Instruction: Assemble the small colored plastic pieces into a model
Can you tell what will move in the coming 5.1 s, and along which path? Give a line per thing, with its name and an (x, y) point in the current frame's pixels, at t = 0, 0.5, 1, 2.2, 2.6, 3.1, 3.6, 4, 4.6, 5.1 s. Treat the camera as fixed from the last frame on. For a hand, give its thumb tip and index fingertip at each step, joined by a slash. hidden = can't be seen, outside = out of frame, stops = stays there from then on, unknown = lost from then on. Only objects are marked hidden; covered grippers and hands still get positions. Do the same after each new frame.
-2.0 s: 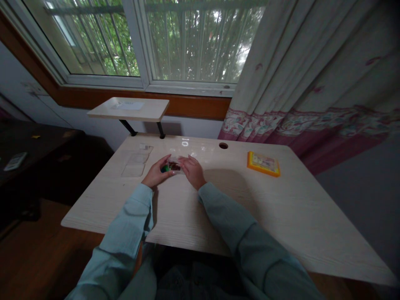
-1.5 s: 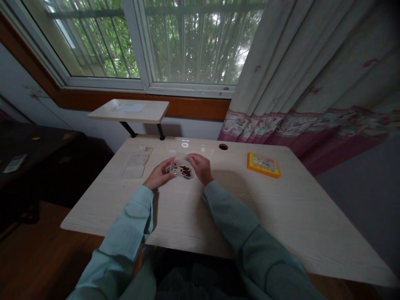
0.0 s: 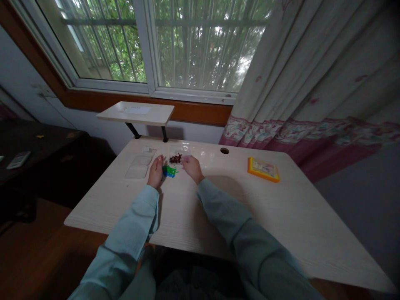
small clear plastic box: (175, 159) (171, 160) (171, 161) (168, 163) (169, 163) (169, 161) (178, 154) (183, 149) (174, 149) (166, 149)
bunch of small brown plastic pieces: (176, 158) (171, 160) (173, 163) (174, 165) (179, 167) stops
left hand: (160, 159)/(163, 156) (164, 160)/(166, 158) (166, 162)/(166, 159) (163, 164)/(164, 160) (163, 163)/(164, 161) (164, 162)/(164, 158) (168, 162)/(167, 155) (172, 166)/(172, 160) (179, 172)/(180, 167) (178, 171)/(181, 166)
right hand: (183, 161)/(180, 160) (180, 166)/(177, 161) (179, 168)/(175, 161) (181, 169)/(173, 161) (178, 166)/(173, 161) (178, 165)/(175, 159) unknown

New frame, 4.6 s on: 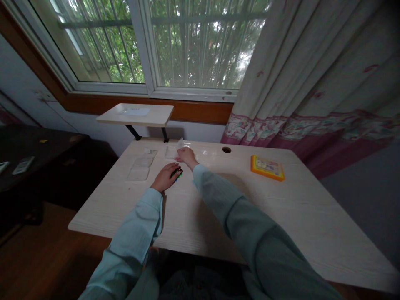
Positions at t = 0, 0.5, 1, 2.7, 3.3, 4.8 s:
small clear plastic box: (175, 150) (167, 150) hidden (164, 150) stops
small clear plastic box: (268, 166) (268, 166) (268, 166) (266, 162) (205, 161) (177, 164)
bunch of small cream plastic pieces: hidden hidden hidden hidden (204, 161) (176, 165)
left hand: (180, 173)/(182, 168) (180, 173)/(182, 167) (180, 172)/(181, 167) (176, 168)/(180, 165) (169, 161)/(177, 162) (175, 169)/(173, 160)
right hand: (178, 151)/(177, 153) (168, 149)/(171, 154) unknown

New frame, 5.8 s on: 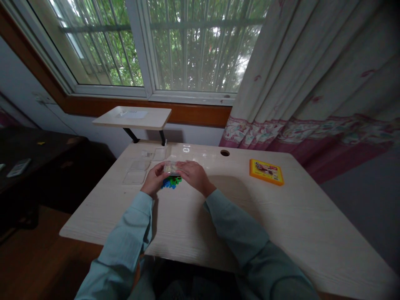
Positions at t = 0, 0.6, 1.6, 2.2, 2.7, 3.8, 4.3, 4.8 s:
small clear plastic box: (171, 168) (170, 168) (174, 169) (174, 168) (181, 170) (176, 160) (174, 167) (172, 171)
bunch of small cream plastic pieces: (171, 169) (170, 169) (170, 170) (174, 169) (178, 169) (179, 158) (173, 171) (173, 175)
left hand: (170, 173)/(170, 163) (169, 172)/(170, 163) (170, 174)/(170, 162) (173, 172)/(173, 165) (171, 171)/(174, 163) (162, 163)/(164, 159) (167, 171)/(168, 164) (167, 173)/(169, 168)
right hand: (177, 172)/(174, 169) (175, 173)/(173, 168) (175, 175)/(172, 163) (178, 170)/(175, 167) (187, 160)/(184, 162) (185, 165)/(183, 166) (185, 172)/(183, 169) (189, 176)/(181, 171)

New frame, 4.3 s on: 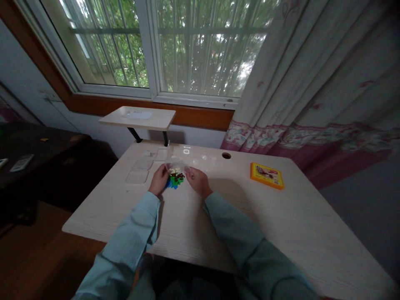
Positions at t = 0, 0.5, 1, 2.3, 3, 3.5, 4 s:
small clear plastic box: (177, 167) (175, 171) (176, 170) (182, 155) (177, 151) stops
left hand: (170, 171)/(171, 165) (169, 173)/(172, 168) (169, 173)/(173, 166) (183, 186)/(183, 172) stops
right hand: (187, 173)/(185, 170) (191, 177)/(183, 172) (190, 175)/(184, 170) (186, 154)/(185, 156) (179, 148)/(180, 150) (227, 167)/(228, 159) (263, 185)/(266, 164)

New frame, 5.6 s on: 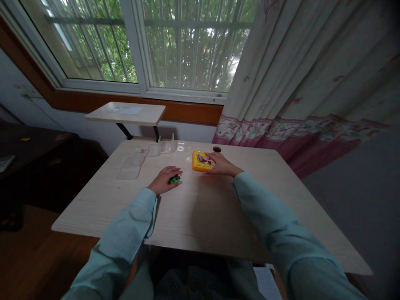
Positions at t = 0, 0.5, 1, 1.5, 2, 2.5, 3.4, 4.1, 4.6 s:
yellow plastic case with picture label: (204, 162) (190, 160) (177, 164) (176, 165) (175, 165) (174, 165) (172, 165) (174, 157) (178, 154)
left hand: (180, 183)/(183, 173) (178, 176)/(175, 160) (174, 176)/(166, 154) (171, 177)/(167, 155) (171, 178)/(166, 157) (169, 176)/(165, 157) (163, 165)/(162, 155) (156, 159)/(156, 155) (162, 162)/(161, 160)
right hand: (206, 174)/(205, 153) (192, 173)/(190, 153) (182, 177)/(178, 156) (180, 178)/(177, 156) (180, 179)/(176, 156) (178, 175)/(173, 157) (176, 158)/(177, 158) (186, 140)/(182, 147) (196, 147)/(190, 149)

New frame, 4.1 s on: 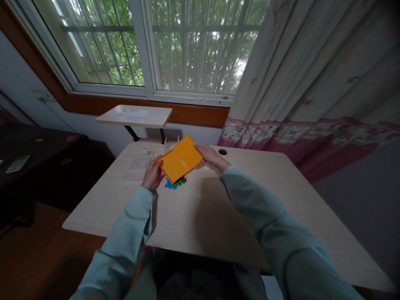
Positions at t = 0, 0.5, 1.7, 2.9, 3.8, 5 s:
yellow plastic case with picture label: (181, 159) (185, 157) (187, 163) (188, 170) (188, 154) (176, 156)
left hand: (163, 161)/(162, 157) (168, 164)/(167, 162) (171, 169)/(170, 163) (172, 170)/(170, 166) (167, 164)/(165, 158) (171, 166)/(169, 163)
right hand: (193, 143)/(188, 150) (203, 150)/(196, 151) (200, 169)/(200, 166) (203, 174)/(199, 169) (198, 161)/(198, 158) (177, 171)/(181, 150)

